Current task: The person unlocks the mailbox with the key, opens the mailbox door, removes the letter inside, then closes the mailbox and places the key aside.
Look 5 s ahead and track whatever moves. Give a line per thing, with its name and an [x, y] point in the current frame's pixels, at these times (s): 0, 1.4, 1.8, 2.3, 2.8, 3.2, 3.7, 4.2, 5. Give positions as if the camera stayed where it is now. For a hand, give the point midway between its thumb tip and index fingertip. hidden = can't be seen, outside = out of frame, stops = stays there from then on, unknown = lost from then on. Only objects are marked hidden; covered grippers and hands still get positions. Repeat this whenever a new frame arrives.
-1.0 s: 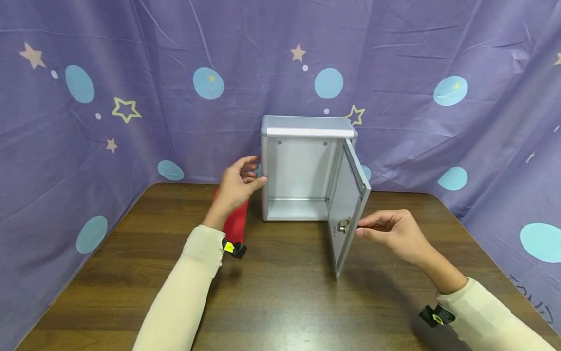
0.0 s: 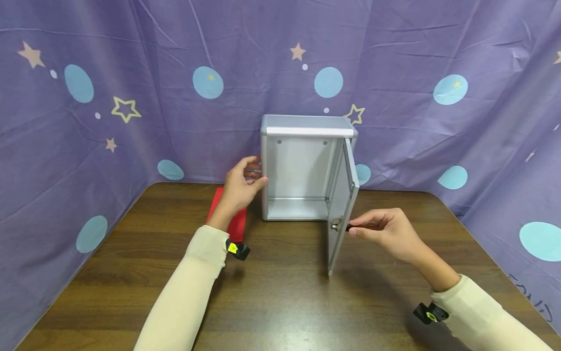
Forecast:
mailbox door with printed sign: [341, 204] [324, 199] [320, 196] [314, 193] [310, 188] [308, 184] [307, 180] stops
small key with black head: [348, 227] [320, 220] [312, 216] [300, 208] [291, 202] [285, 194] [282, 187] stops
right hand: [346, 229] [317, 224] [307, 221] [296, 214] [286, 206] [278, 198] [274, 192] stops

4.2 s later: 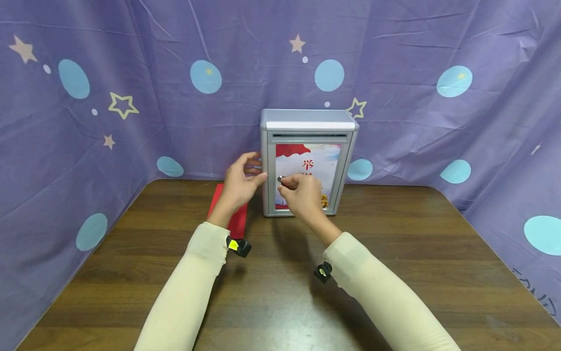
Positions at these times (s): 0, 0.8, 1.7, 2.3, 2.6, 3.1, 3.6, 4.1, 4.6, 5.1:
small key with black head: [280, 180] [281, 183] [279, 179] [279, 179] [279, 179] [280, 180] [281, 183] [280, 190] [280, 207] [285, 216]
right hand: [273, 184] [273, 185] [273, 188] [272, 193] [272, 191] [272, 189] [272, 189] [272, 193] [270, 207] [277, 219]

